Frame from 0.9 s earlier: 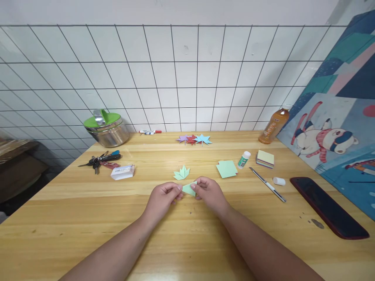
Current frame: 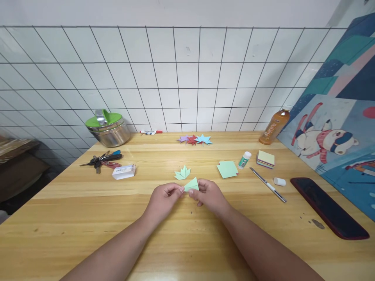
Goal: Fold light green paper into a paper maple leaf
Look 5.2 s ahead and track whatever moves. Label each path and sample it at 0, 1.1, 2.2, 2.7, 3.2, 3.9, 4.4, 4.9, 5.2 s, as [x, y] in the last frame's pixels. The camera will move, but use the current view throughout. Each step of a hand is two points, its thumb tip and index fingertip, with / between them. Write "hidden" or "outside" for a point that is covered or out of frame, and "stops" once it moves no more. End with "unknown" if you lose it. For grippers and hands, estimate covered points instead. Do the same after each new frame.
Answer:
light green folded paper triangle: [192, 186] [189, 197] [190, 201] [189, 196] [190, 200] [190, 199] [192, 197] stops
left hand: [184, 188]/[184, 195] [189, 195]/[189, 195] [187, 191]/[187, 199] [187, 192]/[185, 199] [186, 194]/[187, 200] [186, 193]/[186, 201] [188, 193]/[187, 203] [188, 193]/[188, 201] [189, 195]/[191, 200]
right hand: [190, 189]/[190, 189] [190, 191]/[192, 192] [192, 193]/[186, 197] [191, 191]/[188, 188] [189, 193]/[191, 196] [190, 191]/[190, 195] [191, 193]/[191, 194] [191, 192]/[190, 191] [192, 191]/[191, 190]

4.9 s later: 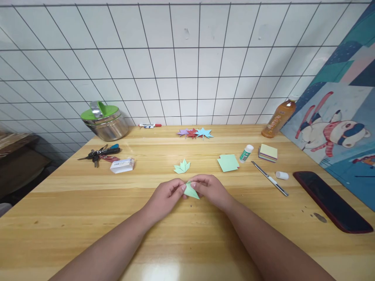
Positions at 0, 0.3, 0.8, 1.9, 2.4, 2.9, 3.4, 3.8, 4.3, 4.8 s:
right hand: [191, 186]/[189, 185] [191, 185]/[191, 184] [192, 185]/[188, 187] [190, 184]/[191, 189] [191, 184]/[191, 189] [195, 174]/[192, 183] [189, 187]/[191, 191] [190, 184]/[191, 190] [190, 188]/[191, 192] [189, 183]/[192, 187]

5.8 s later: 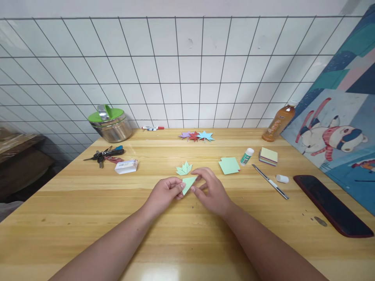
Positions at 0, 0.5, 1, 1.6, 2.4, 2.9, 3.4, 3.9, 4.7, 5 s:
right hand: [195, 189]/[191, 178] [191, 191]/[187, 191] [191, 185]/[192, 187] [192, 185]/[193, 188] [189, 184]/[192, 190] [190, 182]/[192, 188] [189, 184]/[194, 189] [187, 184]/[190, 186] stops

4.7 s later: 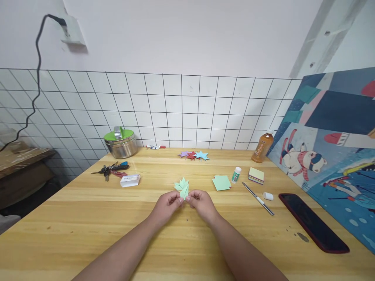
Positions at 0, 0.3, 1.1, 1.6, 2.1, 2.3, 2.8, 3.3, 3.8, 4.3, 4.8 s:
left hand: [183, 198]/[183, 204] [182, 195]/[183, 205] [183, 196]/[186, 202] [186, 200]/[185, 204] [186, 202]/[184, 207] [186, 203]/[184, 208] [187, 204]/[183, 210] [185, 200]/[184, 204] [184, 201]/[183, 206] [184, 200]/[186, 199] [182, 197]/[183, 197]
right hand: [186, 198]/[188, 201] [185, 199]/[187, 202] [185, 197]/[187, 201] [186, 196]/[186, 200] [189, 193]/[188, 195] [191, 191]/[191, 194] [190, 192]/[191, 197] [189, 196]/[189, 200] [184, 206]/[186, 202] [190, 202]/[186, 205] [192, 206]/[179, 201]

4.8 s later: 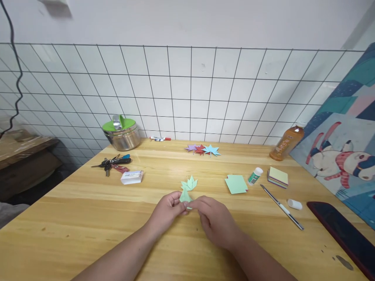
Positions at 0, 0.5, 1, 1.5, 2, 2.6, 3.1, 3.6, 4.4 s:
left hand: [192, 202]/[192, 200] [193, 207]/[195, 205] [194, 207]/[194, 204] [194, 205]/[193, 205] [194, 206]/[193, 207] [195, 210]/[196, 207] stops
right hand: [202, 213]/[188, 207] [199, 210]/[193, 210] [199, 208]/[193, 210] [199, 207]/[196, 194] [196, 206]/[194, 205] [196, 207]/[196, 208] [195, 209]/[197, 209] [195, 210]/[194, 205] [196, 205]/[196, 207]

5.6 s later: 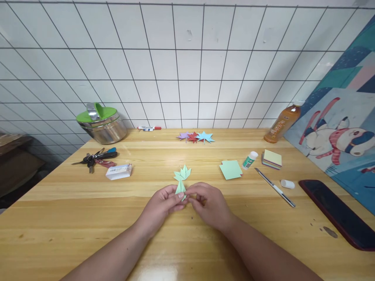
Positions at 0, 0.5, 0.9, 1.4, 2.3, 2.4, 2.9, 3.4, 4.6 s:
light green folded paper triangle: [181, 190] [185, 192] [185, 192] [188, 199] [187, 194] [187, 195] [188, 193] [190, 201] [189, 204]
left hand: [185, 194]/[188, 192] [188, 198]/[185, 183] [190, 200]/[185, 182] [189, 205]/[186, 180] [187, 195]/[182, 179] [187, 196]/[182, 179] [189, 198]/[188, 199] [188, 197]/[187, 202] [188, 198]/[187, 203]
right hand: [193, 199]/[185, 194] [189, 196]/[191, 199] [191, 195]/[193, 200] [190, 195]/[192, 198] [190, 191]/[193, 192] [191, 193]/[191, 192] [191, 192]/[194, 196] [190, 195]/[193, 200] [192, 192]/[191, 192]

